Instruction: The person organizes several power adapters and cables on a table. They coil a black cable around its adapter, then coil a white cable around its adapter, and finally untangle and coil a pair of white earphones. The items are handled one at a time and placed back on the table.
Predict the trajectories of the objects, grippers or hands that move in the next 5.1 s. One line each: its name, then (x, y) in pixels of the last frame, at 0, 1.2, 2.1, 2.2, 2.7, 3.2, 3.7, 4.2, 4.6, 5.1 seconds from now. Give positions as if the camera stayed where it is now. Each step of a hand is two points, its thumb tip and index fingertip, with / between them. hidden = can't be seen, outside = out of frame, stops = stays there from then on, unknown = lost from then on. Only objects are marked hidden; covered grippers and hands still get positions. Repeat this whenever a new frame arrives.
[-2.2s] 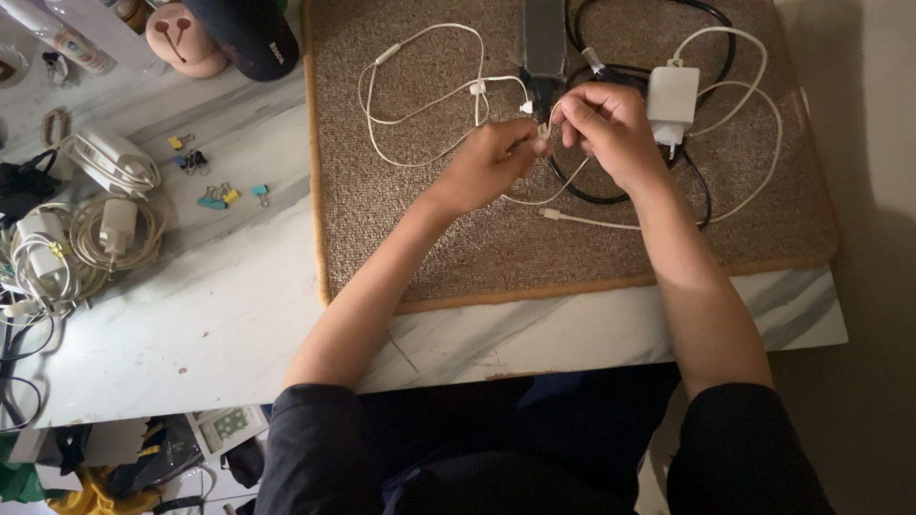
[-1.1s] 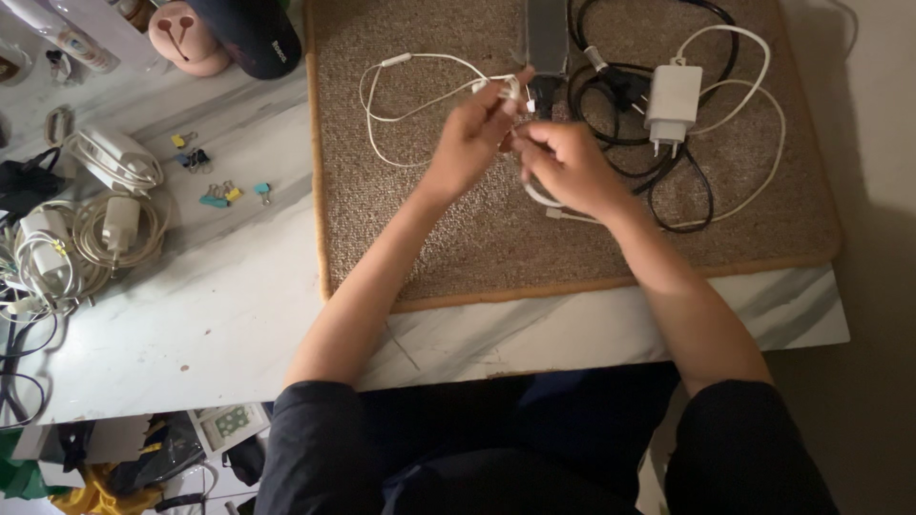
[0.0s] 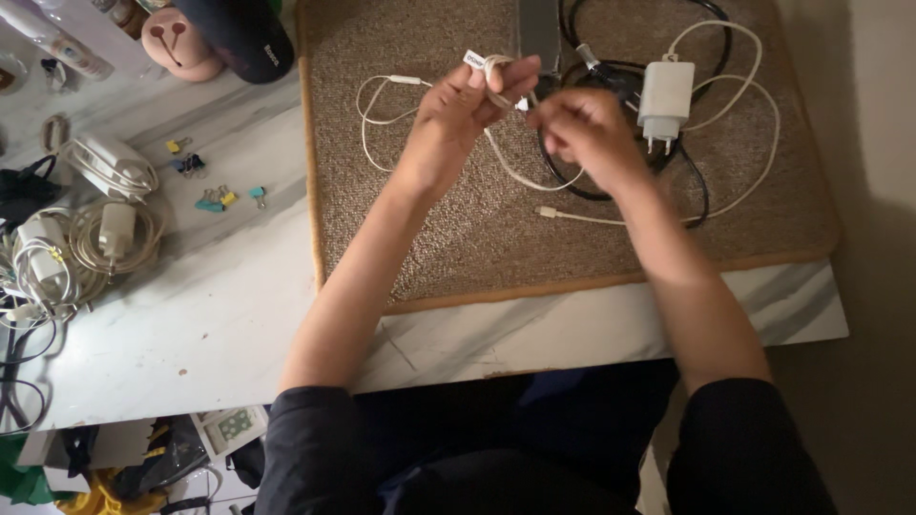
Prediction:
white wired earphones: (494, 74) (531, 115) (539, 128) (539, 128) (540, 122) (534, 116) (547, 113) (531, 94) (514, 85) (521, 108)
left hand: (480, 78)/(513, 83) (525, 131)/(531, 141) (540, 143)/(543, 149) (541, 144)/(540, 153) (538, 135)/(545, 144) (529, 128)/(544, 133) (539, 128)/(558, 128) (518, 108)/(555, 93) (513, 105)/(532, 101) (520, 117)/(520, 126)
right hand: (542, 112)/(537, 134) (545, 117)/(539, 137) (576, 100)/(574, 116) (578, 100)/(575, 116) (576, 101)/(573, 115) (586, 100)/(578, 115) (580, 91)/(571, 113) (532, 116)/(525, 136) (512, 145)/(514, 164) (554, 112)/(548, 129)

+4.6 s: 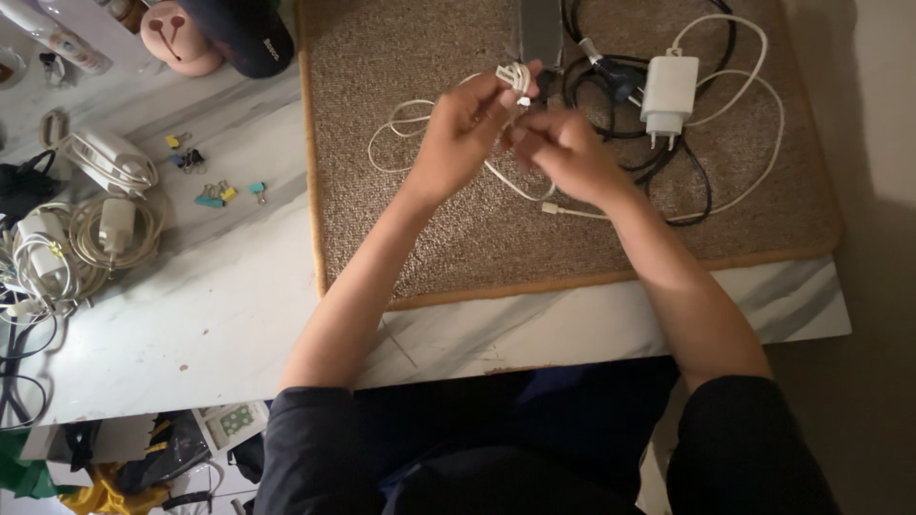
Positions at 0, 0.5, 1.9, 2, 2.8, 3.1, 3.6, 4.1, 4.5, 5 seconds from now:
white wired earphones: (515, 77) (522, 101) (530, 93) (522, 88) (512, 88) (514, 92) (523, 95) (489, 54) (453, 37) (465, 53)
left hand: (514, 97)/(533, 93) (521, 110)/(521, 119) (533, 110)/(515, 127) (528, 105)/(516, 122) (514, 97)/(514, 112) (512, 97)/(512, 113) (520, 113)/(515, 133) (477, 69)/(498, 93) (452, 47)/(472, 52) (474, 65)/(483, 66)
right hand: (513, 138)/(515, 158) (555, 104)/(549, 121) unknown

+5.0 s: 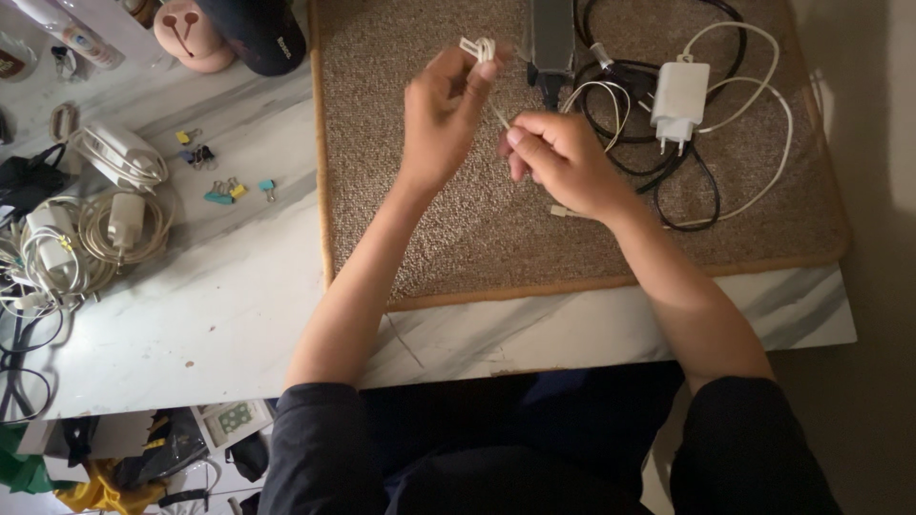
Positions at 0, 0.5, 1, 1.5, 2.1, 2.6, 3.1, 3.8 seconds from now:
white wired earphones: (484, 53) (486, 60) (502, 70) (533, 100) (547, 119) (567, 128) (499, 50) (529, 93)
left hand: (492, 66)/(500, 67) (494, 68)/(492, 82) (510, 84)/(502, 88) (527, 108)/(526, 109) (544, 136)/(534, 132) (567, 152)/(578, 151) (498, 68)/(516, 76) (535, 115)/(532, 102)
right hand: (510, 139)/(507, 160) (526, 125)/(528, 121) (541, 119)/(542, 141) (599, 84)/(602, 120) (623, 63)/(614, 77) (572, 73)/(575, 108) (519, 120)/(514, 153) (563, 101)/(557, 125)

